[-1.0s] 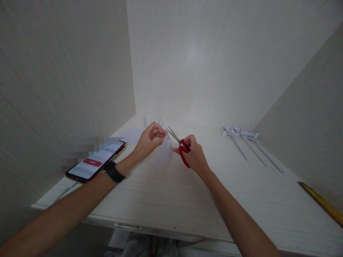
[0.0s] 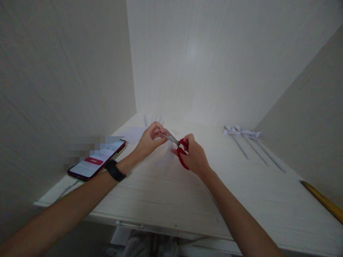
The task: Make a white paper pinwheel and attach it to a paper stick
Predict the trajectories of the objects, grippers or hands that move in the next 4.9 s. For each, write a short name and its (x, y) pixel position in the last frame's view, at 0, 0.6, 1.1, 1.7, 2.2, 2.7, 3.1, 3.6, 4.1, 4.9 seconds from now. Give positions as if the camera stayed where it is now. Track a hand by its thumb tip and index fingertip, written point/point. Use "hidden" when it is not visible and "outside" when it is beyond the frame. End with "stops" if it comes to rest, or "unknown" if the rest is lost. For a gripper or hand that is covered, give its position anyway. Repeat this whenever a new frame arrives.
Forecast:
right hand: (174, 149)/(184, 144) (175, 150)/(184, 145) (175, 149)/(184, 144) (178, 146)/(187, 142) (177, 148)/(185, 143) (175, 149)/(186, 144) (175, 149)/(185, 144) (177, 149)/(185, 144) (175, 149)/(185, 145) (181, 150)/(185, 145)

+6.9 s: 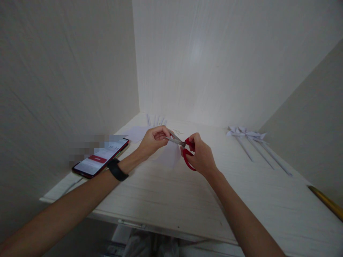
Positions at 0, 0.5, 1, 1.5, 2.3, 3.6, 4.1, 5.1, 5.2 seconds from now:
red-handled scissors: (184, 146) (185, 147) (185, 147) (188, 144) (187, 150) (191, 154) stops
white paper square with slits: (167, 154) (166, 154) (165, 155) (165, 154) (166, 152) (173, 162) (177, 162) (178, 168) (178, 167)
left hand: (172, 142)/(168, 139) (172, 142)/(167, 140) (172, 142)/(167, 139) (172, 141)/(167, 139) (174, 139)/(170, 133) (176, 146)/(173, 141) (175, 147)/(175, 141) (178, 152)/(178, 143) (179, 152)/(178, 143)
right hand: (184, 150)/(189, 144) (186, 151)/(189, 144) (185, 150)/(189, 144) (187, 147)/(192, 141) (189, 151)/(190, 148) (183, 143)/(184, 141) (179, 151)/(176, 145) (181, 145)/(181, 148) (181, 145)/(181, 148)

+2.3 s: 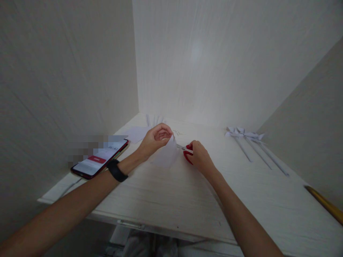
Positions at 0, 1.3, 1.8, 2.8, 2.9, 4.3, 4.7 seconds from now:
white paper square with slits: (166, 152) (172, 162) (176, 162) (178, 168) (177, 167) (175, 159) (179, 155)
left hand: (173, 140)/(170, 134) (176, 146)/(173, 141) (175, 148)/(175, 141) (177, 152)/(177, 143) (178, 153)/(177, 143) (174, 149)/(174, 140) (171, 146)/(175, 139)
right hand: (188, 152)/(189, 149) (183, 143)/(183, 141) (178, 151)/(175, 145) (181, 146)/(180, 148) (180, 145)/(181, 148) (185, 146)/(183, 144) (189, 144)/(186, 142)

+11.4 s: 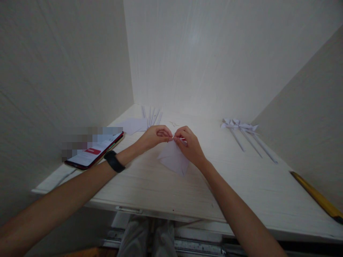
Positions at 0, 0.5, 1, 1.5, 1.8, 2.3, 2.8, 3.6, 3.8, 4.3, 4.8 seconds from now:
left hand: (175, 140)/(172, 137) (174, 140)/(172, 137) (174, 140)/(172, 137) (174, 139)/(172, 137) (173, 140)/(173, 136) (174, 142)/(174, 137) (174, 139)/(174, 134) (176, 142)/(175, 136) (175, 141)/(175, 135) (175, 140)/(174, 133) (175, 138)/(175, 131)
right hand: (176, 138)/(175, 140) (175, 138)/(175, 140) (175, 138)/(175, 140) (176, 138)/(176, 139) (176, 139)/(176, 140) (176, 142)/(177, 143) (183, 129)/(181, 132) (176, 141)/(176, 141) (175, 143)/(176, 141) (172, 142)/(177, 140) (173, 138)/(179, 138)

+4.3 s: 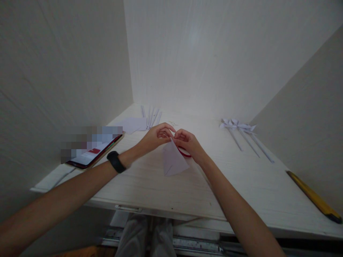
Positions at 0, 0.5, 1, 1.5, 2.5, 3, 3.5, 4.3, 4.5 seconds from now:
red-handled scissors: (183, 148) (183, 148) (183, 148) (183, 148) (181, 146) (183, 133) (181, 135) (179, 137) (179, 137)
white paper square with slits: (174, 158) (171, 156) (170, 156) (170, 154) (160, 148) (160, 146) (160, 143) stops
left hand: (175, 139)/(174, 133) (175, 137)/(175, 130) (176, 137)/(176, 129) (174, 136)/(174, 125) (171, 134)/(172, 129) (173, 134)/(169, 131) (169, 128)/(163, 125) stops
right hand: (172, 141)/(177, 139) (173, 138)/(179, 138) (173, 139)/(179, 139) (174, 139)/(176, 137) (181, 146)/(184, 143) (183, 137)/(187, 132) (174, 137)/(184, 134) (172, 140)/(182, 137) (173, 140)/(182, 137)

